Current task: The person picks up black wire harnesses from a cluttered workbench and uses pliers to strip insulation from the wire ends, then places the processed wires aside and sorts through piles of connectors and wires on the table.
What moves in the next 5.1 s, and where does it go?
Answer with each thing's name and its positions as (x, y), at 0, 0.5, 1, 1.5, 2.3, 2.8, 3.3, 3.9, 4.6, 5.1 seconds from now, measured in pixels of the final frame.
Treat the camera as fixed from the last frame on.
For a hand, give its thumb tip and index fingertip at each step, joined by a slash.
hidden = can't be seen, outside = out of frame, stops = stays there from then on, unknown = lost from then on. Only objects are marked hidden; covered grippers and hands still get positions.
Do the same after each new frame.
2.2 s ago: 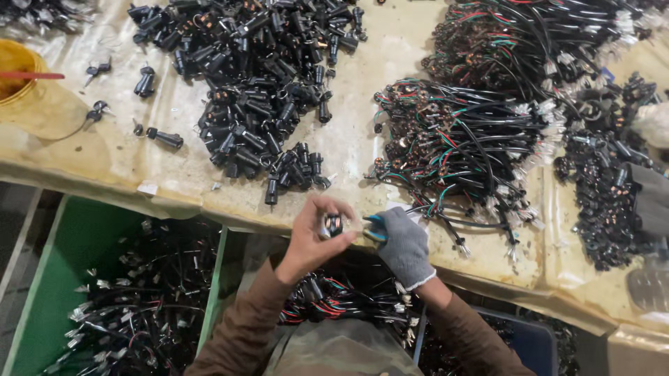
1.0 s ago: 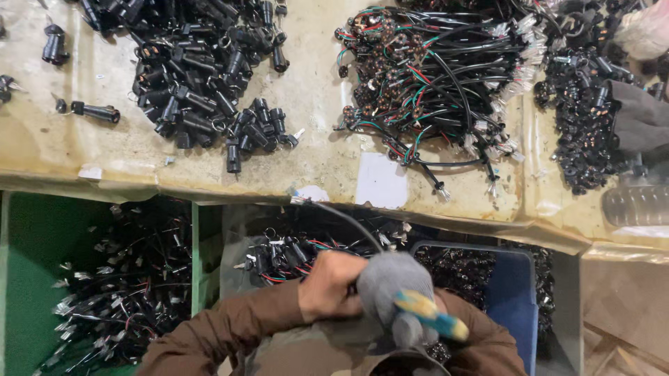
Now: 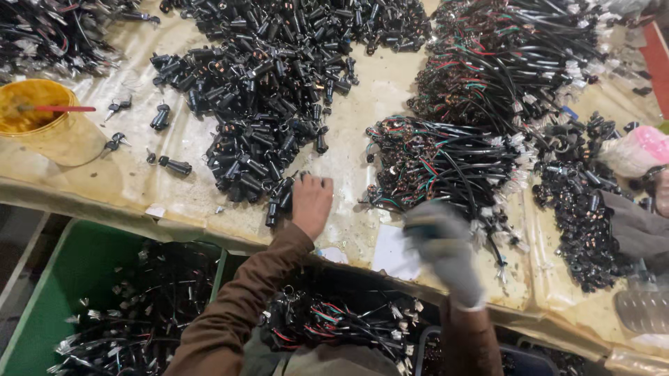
blue and yellow pliers: (418, 230) (379, 236) (409, 245) (378, 281) (430, 269) (409, 264) (375, 240) (385, 237) (396, 297) (459, 320)
black ignition switch barrel: (305, 180) (330, 181) (352, 279) (348, 289) (298, 260) (306, 321) hidden hidden hidden hidden
black wire harness: hidden hidden hidden (394, 247) (352, 242) (360, 327) hidden hidden hidden hidden
black ignition switch barrel: (272, 213) (272, 213) (272, 213) (272, 213) (272, 213) (272, 213) (270, 214) (305, 208) (357, 305) (372, 344)
black wire harness: hidden hidden hidden hidden hidden hidden hidden hidden (362, 255) (380, 265)
left hand: (323, 191)/(323, 180) (339, 189)/(331, 175) (371, 296)/(367, 288) (363, 304)/(367, 287) (313, 269)/(314, 248) (313, 346)/(338, 334) (281, 225)/(268, 205) (294, 208)/(304, 196) (371, 323)/(372, 303) (386, 355)/(391, 327)
right hand: (449, 223)/(445, 210) (380, 241)/(383, 223) (389, 249)/(393, 245) (363, 287)/(368, 278) (415, 258)/(416, 260) (419, 268)/(412, 251) (368, 251)/(372, 238) (387, 246)/(388, 231) (371, 304)/(374, 291) (433, 337)/(422, 334)

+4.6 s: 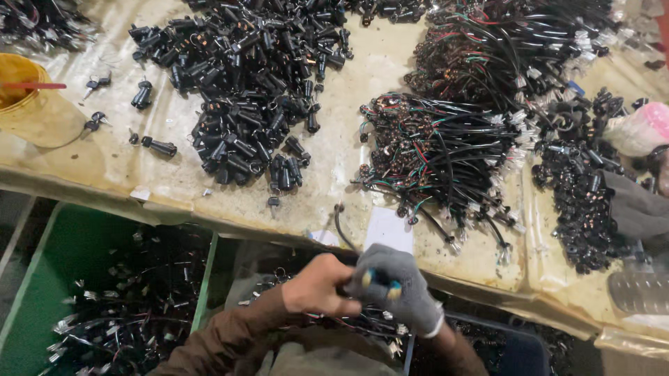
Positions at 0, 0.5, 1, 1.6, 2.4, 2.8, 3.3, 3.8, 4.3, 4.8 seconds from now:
blue and yellow pliers: (378, 282) (440, 306) (385, 165) (356, 215) (370, 275) (367, 244) (350, 300) (423, 299) (351, 193) (314, 241)
black ignition switch barrel: (344, 288) (357, 323) (306, 316) hidden hidden hidden hidden hidden hidden hidden
black wire harness: (346, 238) (363, 249) (347, 327) hidden hidden hidden hidden hidden hidden hidden
black ignition switch barrel: hidden hidden hidden hidden (270, 168) (302, 223) (326, 302) (342, 319) (298, 295) hidden
black wire harness: hidden hidden hidden hidden (354, 195) (355, 207) (349, 235) (356, 254) (340, 303) hidden
left hand: (356, 307)/(357, 286) (370, 338)/(375, 312) (298, 340)/(325, 328) (281, 179)/(272, 170) (283, 168)/(267, 151) (310, 234)/(310, 219) (334, 314)/(339, 296) (351, 338)/(356, 315) (296, 325)/(316, 313) (314, 131)/(307, 102)
right hand: (353, 289)/(356, 275) (412, 324)/(402, 320) (371, 175)/(378, 176) (352, 220)/(360, 206) (353, 272)/(356, 262) (353, 251)/(359, 244) (335, 301)/(332, 285) (427, 325)/(395, 321) (356, 194)/(359, 191) (317, 248)/(320, 234)

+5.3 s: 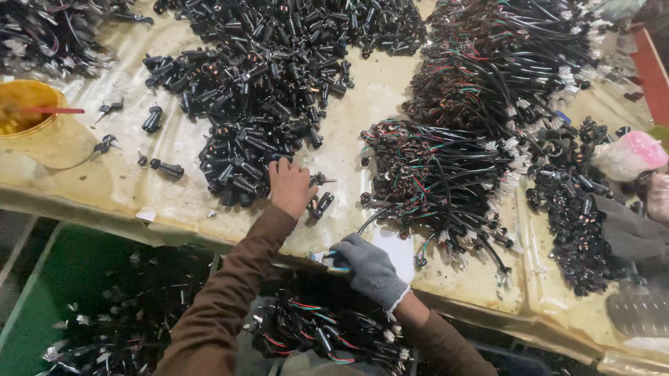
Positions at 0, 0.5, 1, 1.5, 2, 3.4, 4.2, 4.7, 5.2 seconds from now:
blue and yellow pliers: (334, 261) (345, 245) (403, 266) (374, 264) (442, 294) (409, 256) (452, 232) (414, 262) (340, 257)
black ignition switch barrel: (311, 180) (306, 187) (347, 291) (343, 273) (361, 310) (293, 283) (317, 268) (327, 363) hidden
black wire harness: (369, 221) (372, 215) (379, 224) (367, 237) (385, 253) (346, 250) (370, 248) (369, 368) hidden
left hand: (321, 186)/(310, 171) (324, 192)/(316, 184) (358, 306)/(354, 293) (356, 289)/(359, 274) (372, 327)/(375, 303) (302, 289)/(312, 265) (323, 266)/(329, 257) outside/(342, 370) (331, 215)/(319, 196)
right hand: (349, 267)/(334, 248) (342, 246)/(352, 234) (374, 274)/(381, 270) (361, 266)/(367, 266) (437, 294)/(418, 308) (406, 252)/(412, 241) (440, 225)/(454, 216) (402, 263)/(408, 250) (335, 262)/(347, 248)

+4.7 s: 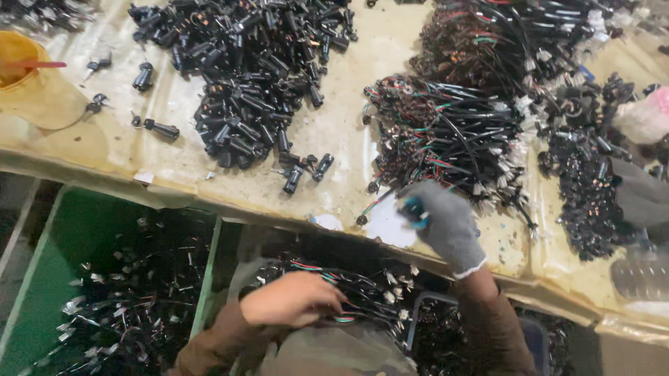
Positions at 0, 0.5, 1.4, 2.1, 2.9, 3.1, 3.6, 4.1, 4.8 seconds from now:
blue and yellow pliers: (414, 212) (340, 208) (433, 199) (441, 267) (383, 232) (372, 234) (352, 211) (453, 192) (447, 256)
black ignition switch barrel: (323, 167) (324, 158) (336, 248) (353, 283) (325, 291) hidden hidden hidden hidden
black wire harness: hidden hidden hidden (353, 214) (352, 289) hidden hidden hidden hidden
black ignition switch barrel: (294, 180) (294, 180) (294, 180) (294, 180) (294, 180) (294, 180) (299, 158) (327, 231) (359, 270)
black wire harness: hidden hidden hidden hidden hidden hidden hidden (429, 175) (387, 207)
left hand: (324, 319)/(339, 313) (330, 165)/(318, 146) (343, 256)/(344, 248) (352, 281)/(353, 263) (299, 312)/(327, 292) (303, 262)/(313, 235) (288, 174)/(279, 154) (326, 239)/(334, 229) (367, 268)/(363, 257)
right hand: (402, 213)/(408, 199) (334, 214)/(346, 199) (389, 195)/(394, 190) (397, 242)/(398, 239) (374, 235)/(377, 223) (363, 233)/(361, 218) (350, 216)/(353, 201) (410, 184)/(406, 184) (410, 249)/(403, 254)

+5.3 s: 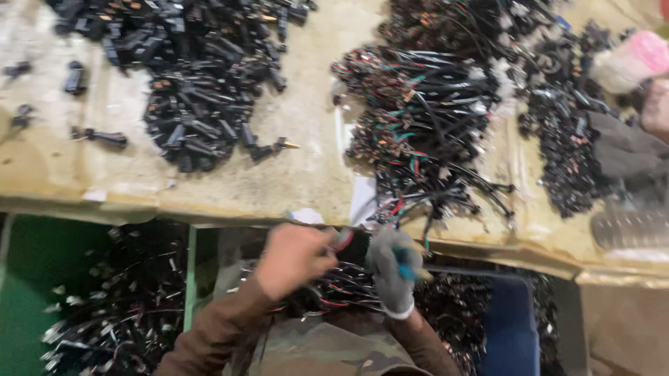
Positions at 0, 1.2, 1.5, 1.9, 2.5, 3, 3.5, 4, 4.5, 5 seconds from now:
blue and yellow pliers: (408, 265) (434, 179) (392, 173) (486, 108) (343, 195) (345, 200) (552, 176) (356, 290) (367, 269) (421, 309)
black wire harness: (366, 221) (359, 301) hidden hidden hidden hidden hidden hidden hidden hidden
black ignition switch barrel: hidden hidden hidden hidden (223, 109) (188, 103) (270, 230) (320, 274) (315, 270) (334, 320)
black wire harness: hidden hidden hidden hidden hidden hidden (445, 131) (363, 206) (342, 220) (344, 258)
left hand: (332, 260)/(330, 245) (310, 320)/(332, 290) (193, 105)/(151, 67) (240, 127)/(202, 101) (247, 104)/(234, 85) (218, 88)/(195, 83) (288, 244)/(280, 228) (336, 292)/(333, 276) (331, 284)/(331, 266) (354, 330)/(359, 310)
right hand: (382, 246)/(384, 252) (425, 171)/(435, 164) (390, 182)/(394, 160) (444, 105)/(453, 112) (336, 199)/(345, 186) (342, 205)/(349, 191) (482, 177)/(476, 167) (343, 288)/(343, 275) (335, 268)/(342, 264) (407, 323)/(386, 320)

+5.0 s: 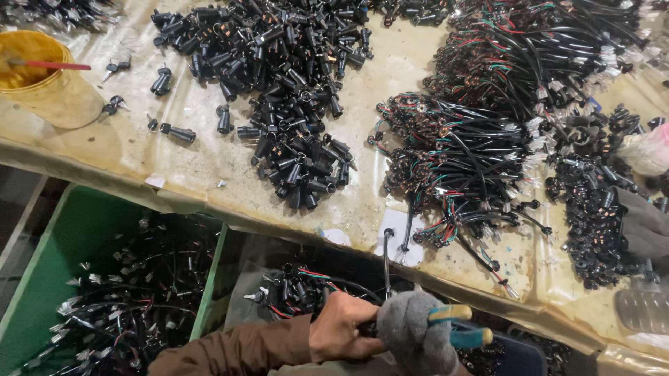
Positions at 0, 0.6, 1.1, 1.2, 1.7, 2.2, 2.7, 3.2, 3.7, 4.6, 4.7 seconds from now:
blue and yellow pliers: (458, 326) (451, 240) (433, 201) (474, 184) (367, 225) (369, 222) (393, 300) (471, 331) (449, 320) (488, 190) (487, 193)
black ignition switch barrel: (368, 327) (350, 313) (331, 310) hidden hidden hidden hidden hidden hidden hidden hidden
black wire harness: (387, 269) (411, 305) (374, 324) hidden hidden hidden hidden hidden hidden hidden hidden
black ignition switch barrel: hidden hidden hidden hidden (334, 170) (359, 201) (355, 294) (369, 326) (357, 269) hidden hidden
black wire harness: hidden hidden hidden hidden hidden (414, 214) (383, 235) (374, 258) (385, 231) (359, 294) (359, 294)
left hand: (386, 340)/(393, 322) (362, 325)/(388, 306) (327, 339)/(348, 310) (332, 307)/(343, 285) (351, 183)/(343, 171) (363, 213)/(365, 199) (368, 317)/(370, 299) (373, 336)/(376, 313) (361, 288)/(369, 267) (317, 307)/(332, 280) (321, 266)/(331, 242)
right hand: (445, 334)/(421, 333) (435, 241)/(456, 239) (436, 203)/(433, 194) (446, 185)/(449, 181) (358, 227)/(370, 214) (364, 221)/(374, 212) (378, 310)/(377, 291) (477, 365)/(433, 336) (433, 288)/(423, 291) (464, 188)/(470, 186) (463, 187)/(461, 186)

